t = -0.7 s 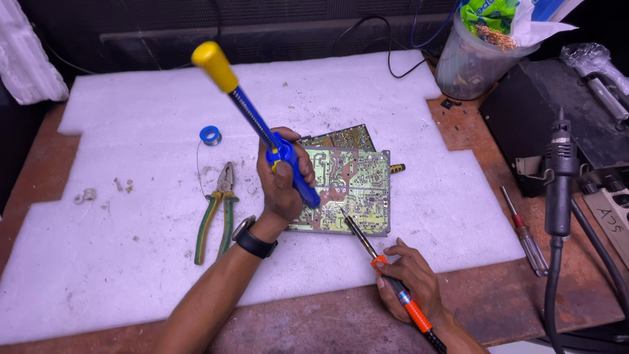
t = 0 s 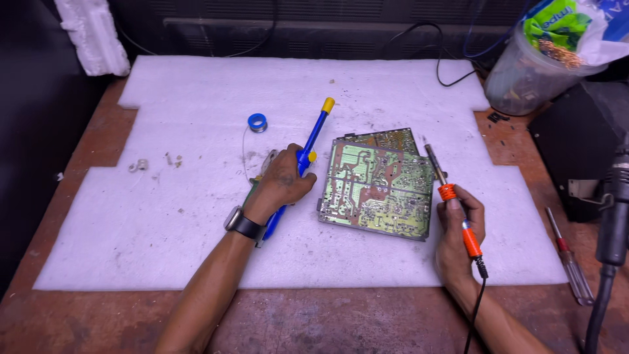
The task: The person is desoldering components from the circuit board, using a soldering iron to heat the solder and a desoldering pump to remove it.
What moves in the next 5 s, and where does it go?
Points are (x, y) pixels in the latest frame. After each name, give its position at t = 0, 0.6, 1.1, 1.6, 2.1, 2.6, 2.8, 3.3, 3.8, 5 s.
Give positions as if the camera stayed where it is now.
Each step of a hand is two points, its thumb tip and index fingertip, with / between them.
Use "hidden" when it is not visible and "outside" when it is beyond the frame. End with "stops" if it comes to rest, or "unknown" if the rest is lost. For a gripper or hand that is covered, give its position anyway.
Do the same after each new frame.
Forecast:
blue and yellow desoldering pump: (305, 159) (285, 161) (289, 168) (310, 157) (322, 157) (283, 146) (280, 152) (259, 154) (276, 100) (258, 102)
orange soldering iron: (456, 209) (433, 199) (432, 200) (440, 197) (439, 156) (401, 144) (388, 143) (418, 197) (424, 191) (426, 177)
large green circuit board: (376, 189) (376, 189) (376, 189) (376, 189) (374, 187) (339, 178) (333, 178) stops
dark brown circuit board: (383, 142) (383, 142) (383, 142) (383, 142) (383, 142) (341, 127) (332, 132) stops
black and yellow screwdriver: (435, 170) (435, 170) (435, 170) (435, 170) (435, 170) (435, 170) (435, 170) (435, 170) (435, 170) (413, 175)
left hand: (312, 180)/(302, 154) (290, 191)/(279, 158) (289, 196)/(287, 166) (321, 172)/(311, 161) (341, 170)/(329, 176) (305, 158)/(294, 163) (300, 165)/(293, 170) (273, 163)/(268, 157) (289, 99)/(296, 91) (265, 95)/(275, 97)
right hand: (454, 200)/(456, 190) (430, 191)/(434, 178) (430, 194)/(436, 182) (438, 191)/(441, 179) (438, 147)/(435, 138) (399, 136)/(400, 126) (386, 134)/(387, 123) (407, 190)/(404, 182) (425, 190)/(419, 172) (422, 188)/(417, 166)

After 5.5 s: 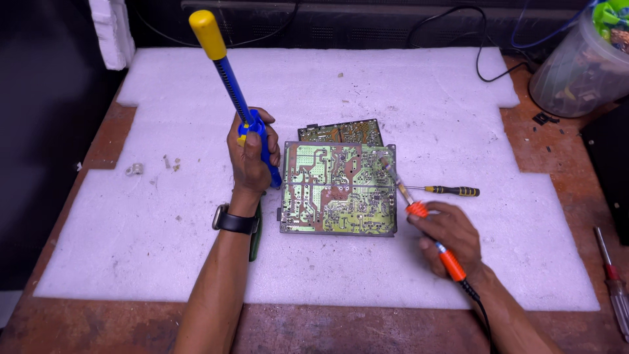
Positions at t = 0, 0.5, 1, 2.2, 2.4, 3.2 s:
orange soldering iron: (432, 234) (425, 229) (439, 204) (440, 227) (435, 233) (420, 252)
left hand: (253, 131)/(270, 120) (271, 129)/(281, 121) (257, 131)/(274, 124) (260, 127)/(276, 120) (265, 128)/(278, 121) (265, 129)/(279, 121)
right hand: (417, 241)/(407, 220) (409, 239)/(419, 210) (425, 205)/(421, 193) (421, 227)/(425, 215) (418, 234)/(420, 221) (407, 250)/(407, 240)

